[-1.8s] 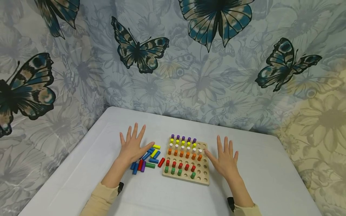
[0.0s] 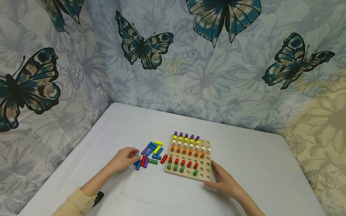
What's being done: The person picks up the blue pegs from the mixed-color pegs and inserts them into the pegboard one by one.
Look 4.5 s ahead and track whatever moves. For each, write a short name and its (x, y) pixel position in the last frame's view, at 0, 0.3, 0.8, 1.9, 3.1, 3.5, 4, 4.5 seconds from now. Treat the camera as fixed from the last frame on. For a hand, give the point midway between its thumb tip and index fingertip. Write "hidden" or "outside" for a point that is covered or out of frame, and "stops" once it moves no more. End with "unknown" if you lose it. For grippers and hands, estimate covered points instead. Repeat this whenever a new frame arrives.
blue peg: (136, 163) (136, 160) (137, 160) (136, 156) (164, 146) (181, 147) (198, 152) (208, 159)
left hand: (144, 155) (143, 158) (143, 159) (142, 157) (171, 146) (187, 148) (205, 154) (215, 161)

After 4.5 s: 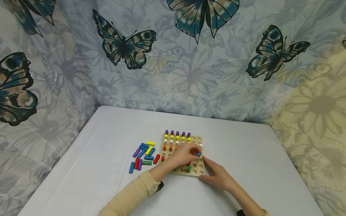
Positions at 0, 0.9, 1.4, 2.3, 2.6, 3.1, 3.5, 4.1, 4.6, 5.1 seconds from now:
left hand: (205, 157) (208, 159) (205, 156) (185, 145) (175, 143) (156, 144) (149, 148) (154, 155) (156, 158) (156, 160)

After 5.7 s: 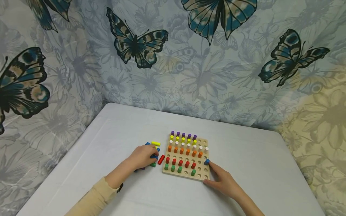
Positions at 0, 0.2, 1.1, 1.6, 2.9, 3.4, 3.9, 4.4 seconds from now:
blue peg: (155, 157) (155, 156) (159, 151) (165, 149) (195, 154) (202, 158) stops
left hand: (162, 160) (162, 159) (165, 152) (171, 150) (201, 155) (208, 160) stops

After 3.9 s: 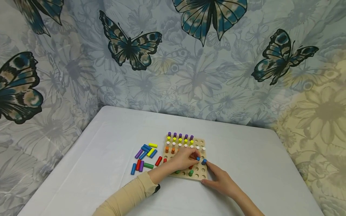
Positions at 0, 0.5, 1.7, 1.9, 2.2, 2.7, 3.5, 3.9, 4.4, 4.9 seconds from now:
left hand: (204, 160) (205, 160) (204, 161) (203, 160) (200, 158) (194, 154) (174, 151) (156, 153) (144, 161) (140, 167)

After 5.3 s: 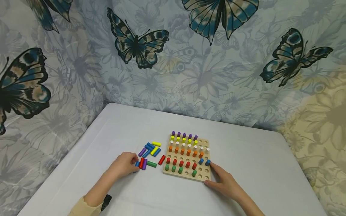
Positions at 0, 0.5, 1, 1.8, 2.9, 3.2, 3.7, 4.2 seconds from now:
blue peg: (137, 165) (137, 165) (137, 165) (149, 157) (182, 153) (188, 152) (193, 155) (195, 158)
left hand: (143, 167) (143, 167) (143, 167) (154, 159) (188, 154) (195, 154) (201, 157) (202, 159)

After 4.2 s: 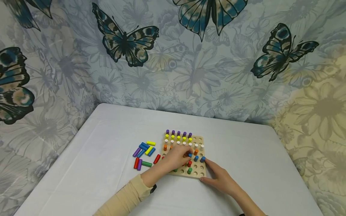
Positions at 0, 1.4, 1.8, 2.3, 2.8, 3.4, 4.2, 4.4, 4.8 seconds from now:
left hand: (197, 157) (195, 156) (193, 153) (185, 146) (171, 142) (158, 141) (148, 149) (148, 150) (149, 152)

